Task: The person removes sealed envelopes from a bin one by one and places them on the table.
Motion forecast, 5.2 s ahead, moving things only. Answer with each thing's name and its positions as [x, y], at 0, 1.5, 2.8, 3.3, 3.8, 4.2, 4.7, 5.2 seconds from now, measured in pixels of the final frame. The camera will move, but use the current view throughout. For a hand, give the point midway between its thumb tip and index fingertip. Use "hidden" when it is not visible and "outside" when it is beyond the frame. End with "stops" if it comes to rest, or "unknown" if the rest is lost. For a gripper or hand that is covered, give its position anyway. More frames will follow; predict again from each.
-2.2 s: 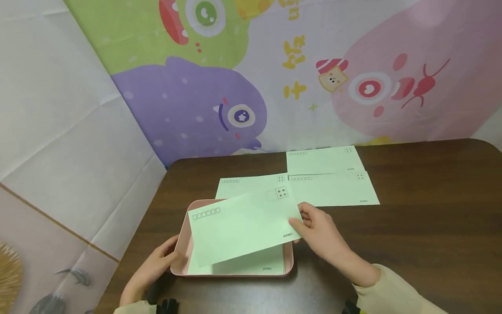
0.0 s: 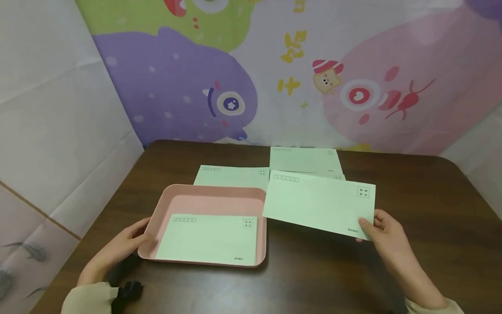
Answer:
pale green envelope: [319, 204] [315, 230] stops
right hand: [351, 211] [348, 237] [347, 230] [324, 228] [284, 227] [263, 217] [248, 222] [246, 227]

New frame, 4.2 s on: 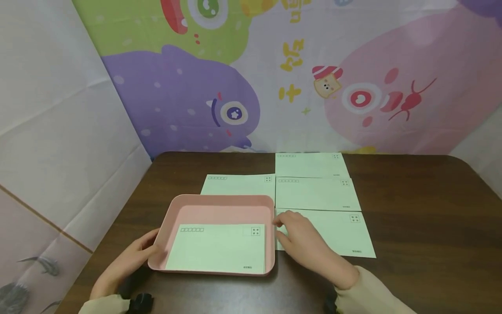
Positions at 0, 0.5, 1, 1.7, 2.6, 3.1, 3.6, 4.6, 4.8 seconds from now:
pale green envelope: [218, 248] [218, 248] [218, 248] [218, 247] [217, 243] [228, 227] [260, 226] [327, 248] [339, 262]
right hand: [271, 225] [256, 230] [254, 235] [256, 235] [259, 236] [272, 223] [300, 222] [365, 238] [378, 247]

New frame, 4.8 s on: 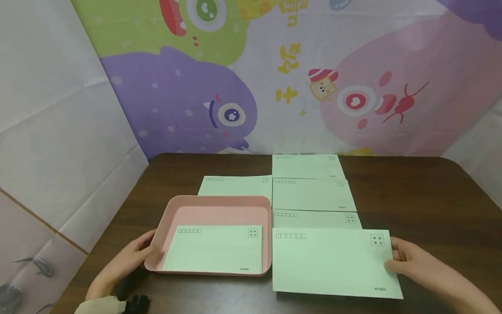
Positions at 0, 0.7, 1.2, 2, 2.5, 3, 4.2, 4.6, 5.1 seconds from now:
pale green envelope: [335, 262] [331, 273] [327, 282] [326, 283] [316, 283] stops

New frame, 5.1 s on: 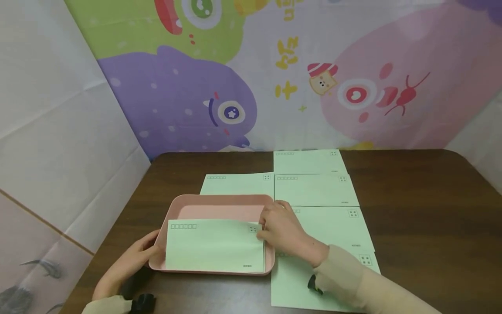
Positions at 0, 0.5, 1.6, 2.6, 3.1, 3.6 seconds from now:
pale green envelope: [216, 244] [215, 245] [232, 225] [295, 171] [336, 155] hidden
right hand: [258, 230] [258, 229] [267, 207] [329, 164] [363, 157] unknown

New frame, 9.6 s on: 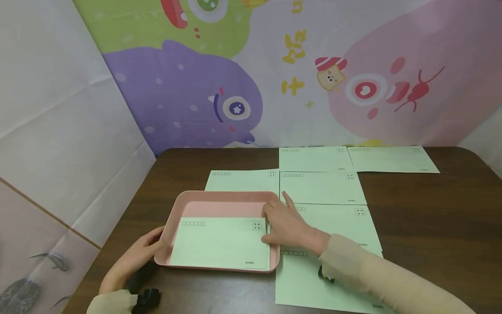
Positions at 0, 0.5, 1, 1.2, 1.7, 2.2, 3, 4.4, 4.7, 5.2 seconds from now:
pale green envelope: [221, 242] [215, 240] [215, 240] [215, 240] [215, 240] [212, 234] [224, 227] [266, 225] [280, 218] [305, 207]
right hand: [260, 226] [256, 226] [252, 233] [253, 238] [254, 243] [255, 231] [263, 213] [302, 204] [314, 200] [337, 196]

